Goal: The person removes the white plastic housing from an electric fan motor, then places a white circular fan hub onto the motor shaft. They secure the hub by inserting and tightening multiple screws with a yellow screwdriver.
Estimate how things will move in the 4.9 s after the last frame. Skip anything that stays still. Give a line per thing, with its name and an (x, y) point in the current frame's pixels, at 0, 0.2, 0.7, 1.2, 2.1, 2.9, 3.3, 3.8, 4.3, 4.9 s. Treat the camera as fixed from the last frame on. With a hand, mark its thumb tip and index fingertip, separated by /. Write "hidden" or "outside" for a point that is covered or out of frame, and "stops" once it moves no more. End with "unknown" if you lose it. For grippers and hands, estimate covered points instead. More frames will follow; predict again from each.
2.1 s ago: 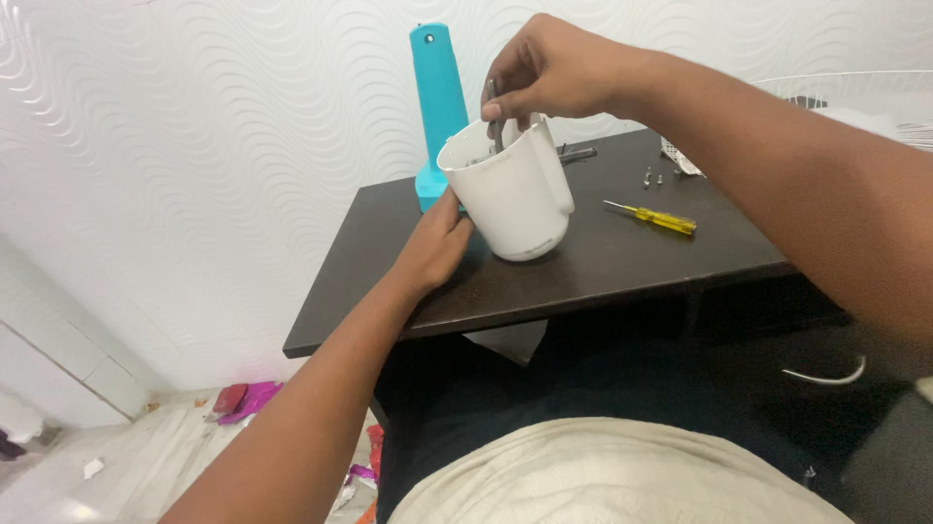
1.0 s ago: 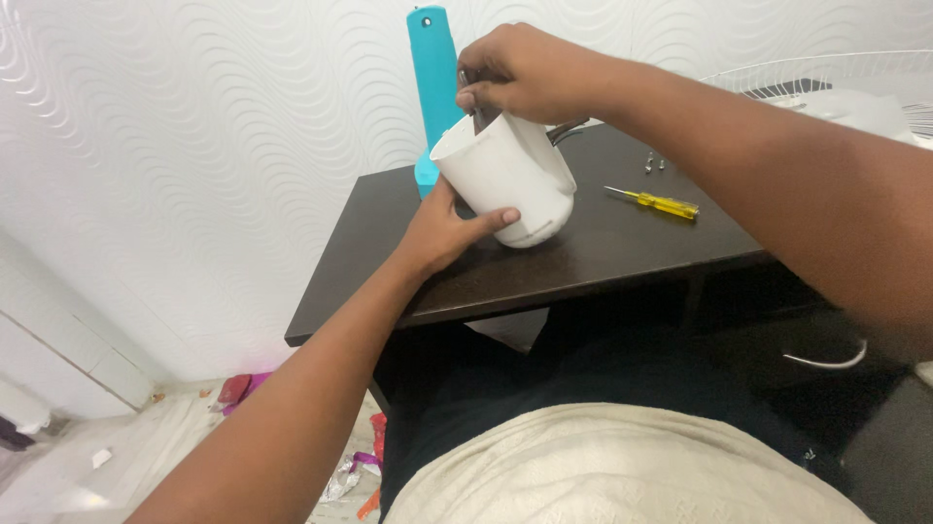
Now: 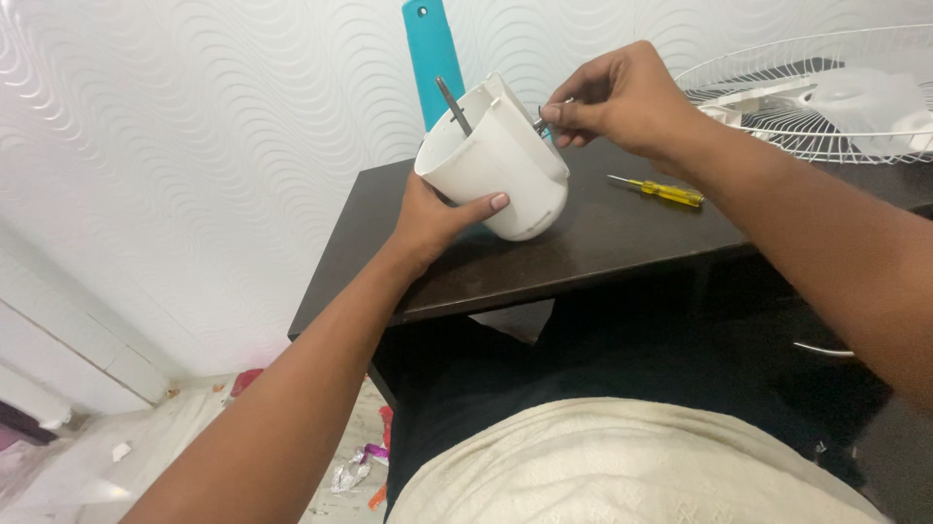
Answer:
white plastic motor housing: (496, 164) (497, 164) (487, 168) (472, 168) (495, 171) (532, 165) (541, 165) (547, 189) (544, 184) (536, 181)
metal fan motor with shaft: (464, 125) (472, 128) (479, 143) (464, 128) (497, 150) (574, 150) (604, 157) (641, 151) (644, 150) (623, 156)
left hand: (503, 200)/(473, 146) (507, 200)/(464, 130) (513, 200)/(459, 123) (492, 186)/(441, 126) (523, 210)/(455, 109) (460, 156)/(493, 150) (469, 147)/(503, 149) (505, 194)/(502, 150) stops
right hand: (549, 111)/(551, 109) (555, 115)/(557, 111) (556, 163)/(549, 129) (643, 151)/(645, 144) (519, 131)/(515, 113) (587, 157)/(582, 156) (598, 153)/(600, 158) (611, 151)/(607, 160) (612, 145)/(606, 156) (615, 142)/(607, 156)

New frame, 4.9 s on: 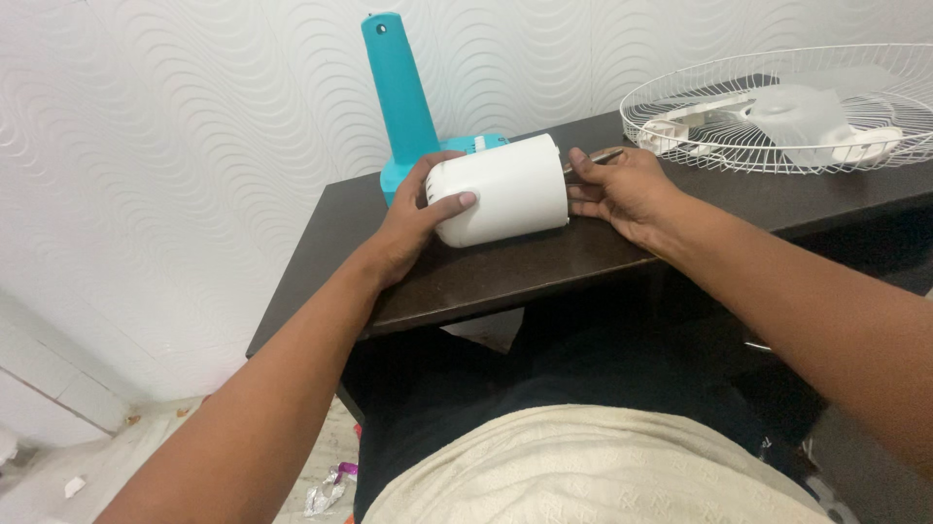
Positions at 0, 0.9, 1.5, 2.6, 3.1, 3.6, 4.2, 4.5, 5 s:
white plastic motor housing: (499, 191) (459, 197) (414, 197) (485, 104) (536, 50) (794, 24) (762, 45) (763, 65) (763, 65)
metal fan motor with shaft: (580, 166) (540, 179) (534, 167) (538, 181) (535, 195) (534, 177) stops
white round slotted fan hub: (707, 106) (707, 106) (707, 106) (707, 106) (707, 106) (707, 106) (707, 106) (677, 110) (621, 44)
left hand: (470, 200)/(460, 162) (433, 219)/(426, 160) (404, 201)/(390, 128) (507, 163)/(493, 51) (583, 130)/(573, 2) (539, 218)/(524, 133) (519, 213)/(501, 142) (512, 202)/(493, 148) (500, 172)/(476, 158)
right hand: (572, 153)/(566, 166) (577, 146)/(577, 159) (598, 136)/(593, 153) (577, 169)/(589, 155) (561, 96)/(563, 77) (800, 42)/(822, 39) (766, 82)/(807, 70) (705, 128)/(701, 104) (688, 36)/(687, 36)

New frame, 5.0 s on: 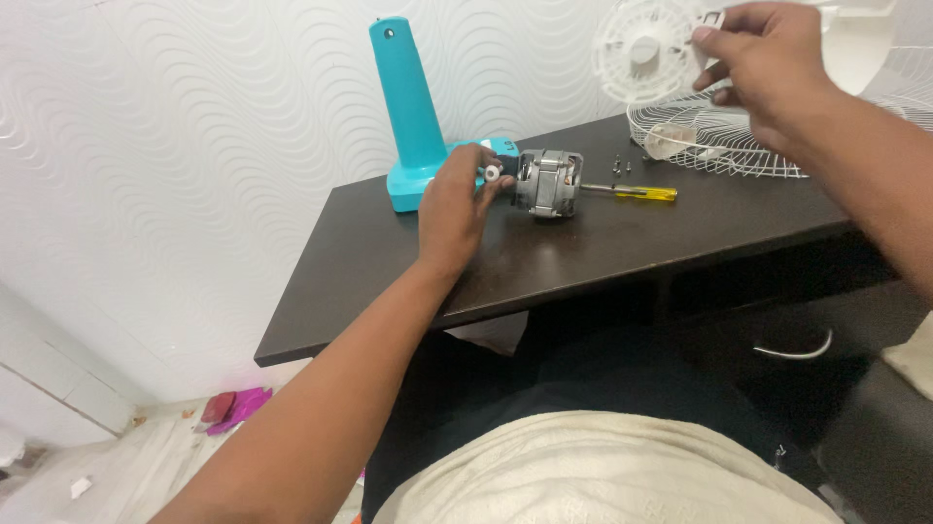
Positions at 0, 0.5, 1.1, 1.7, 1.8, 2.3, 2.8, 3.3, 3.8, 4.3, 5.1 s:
metal fan motor with shaft: (542, 183) (530, 204) (516, 204) (448, 211) (451, 211) (417, 206) (454, 188) (462, 191) (467, 180) stops
white round slotted fan hub: (646, 51) (597, 163) (579, 174) (519, 189) (518, 190) (543, 140) (510, 156) (492, 172) (483, 159) (488, 165) (494, 158)
left hand: (511, 176)/(488, 161) (538, 203)/(513, 159) (524, 231)/(510, 180) (435, 187)/(443, 184) (437, 185)/(445, 182) (366, 156)/(393, 185) (398, 143)/(425, 170) (453, 183)/(444, 166) (465, 210)/(463, 173) (457, 195)/(377, 166) (474, 218)/(449, 150)
right hand: (700, 40)/(698, 40) (630, 159)/(614, 134) (601, 169)/(594, 163) (528, 176)/(536, 169) (515, 185)/(526, 177) (562, 138)/(557, 122) (526, 160)/(513, 133) (501, 173)/(495, 149) (486, 142)/(483, 129) (491, 151)/(488, 138) (500, 150)/(490, 131)

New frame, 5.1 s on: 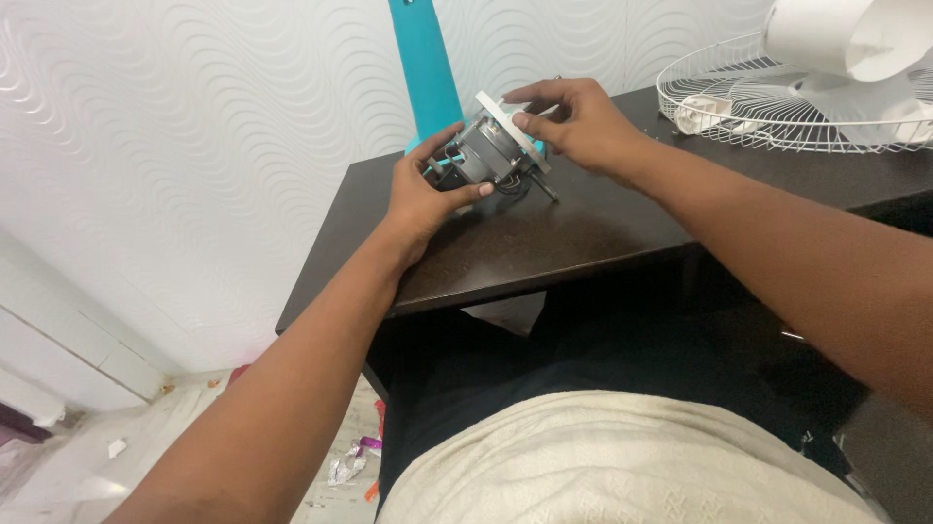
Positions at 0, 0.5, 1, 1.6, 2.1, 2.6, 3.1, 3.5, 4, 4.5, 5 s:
metal fan motor with shaft: (485, 156) (484, 151) (488, 154) (486, 171) (483, 170) (497, 172) (505, 186) (503, 187) (510, 153) (499, 169) (501, 171)
white round slotted fan hub: (510, 128) (512, 126) (518, 127) (530, 166) (525, 164) (524, 144) (534, 158) (530, 162) (521, 121) (492, 132) (501, 127)
left hand: (490, 196)/(465, 125) (488, 195)/(462, 127) (493, 198)/(466, 127) (485, 207)/(468, 140) (506, 217)/(477, 137) (502, 174)/(493, 141) (510, 179)/(467, 173) (531, 198)/(510, 174) (547, 177)/(458, 77) (549, 179)/(437, 86) (545, 171)/(423, 77)
right hand: (519, 124)/(508, 104) (658, 129)/(660, 116) (642, 146)/(634, 140) (572, 119)/(564, 122) (565, 138)/(553, 140) (562, 91)/(548, 95) (565, 122)/(554, 121) (566, 127)/(554, 131) (552, 54)/(544, 67) (494, 73)/(507, 81) (569, 45)/(539, 41)

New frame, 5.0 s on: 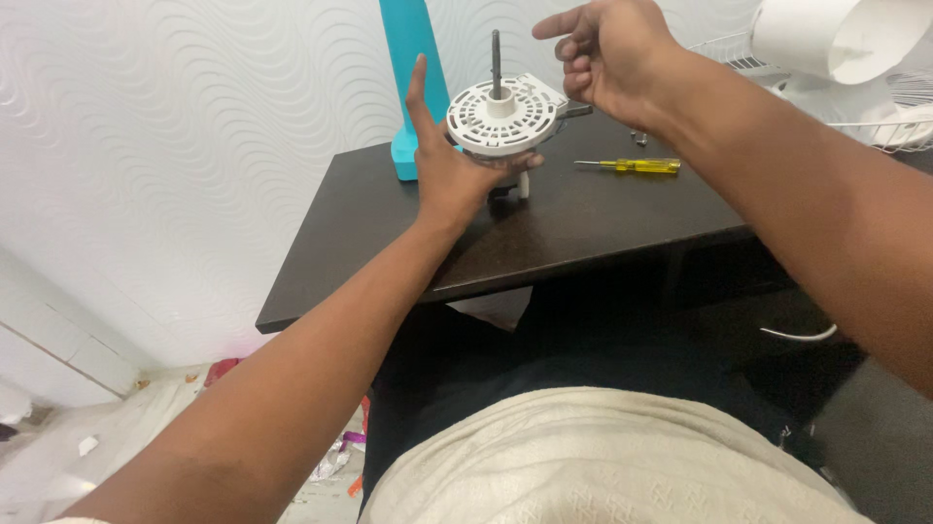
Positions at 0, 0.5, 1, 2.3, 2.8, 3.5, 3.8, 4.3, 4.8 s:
left hand: (544, 161)/(424, 62) (546, 164)/(430, 58) (547, 166)/(431, 57) (550, 168)/(439, 56) (549, 169)/(463, 69) (548, 163)/(482, 93) (550, 162)/(478, 90) (548, 159)/(487, 102) (542, 154)/(480, 103)
right hand: (571, 35)/(540, 30) (508, 127)/(521, 85) (504, 123)/(517, 87) (503, 125)/(527, 86) (506, 125)/(527, 86) (504, 122)/(527, 85) (503, 123)/(527, 87) (499, 118)/(525, 88) (607, 95)/(598, 118)

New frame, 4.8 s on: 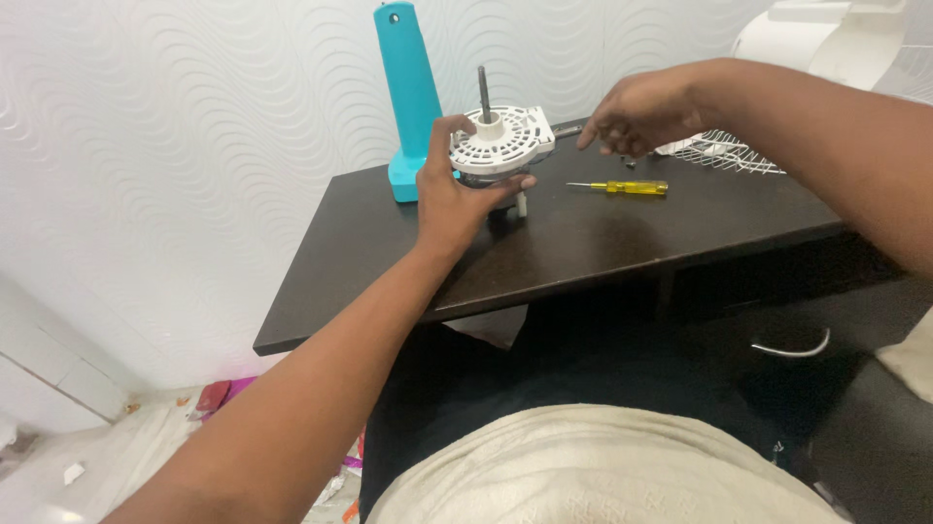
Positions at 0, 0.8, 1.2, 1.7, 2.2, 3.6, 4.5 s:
metal fan motor with shaft: (496, 179) (496, 184) (496, 184) (500, 188) (507, 198) stops
white round slotted fan hub: (497, 140) (500, 143) (499, 143) (508, 149) stops
small metal screw: hidden (546, 70) (537, 88) (515, 103) (517, 120) (509, 119) (505, 113)
left hand: (533, 181)/(473, 134) (540, 185)/(478, 136) (538, 184)/(478, 134) (545, 193)/(486, 132) (549, 201)/(494, 133) (549, 196)/(472, 137) (548, 203)/(491, 130)
right hand: (594, 125)/(586, 146) (555, 67)/(567, 61) (543, 99)/(544, 93) (521, 112)/(516, 100) (534, 125)/(519, 113) (530, 123)/(512, 110) (517, 117)/(508, 102)

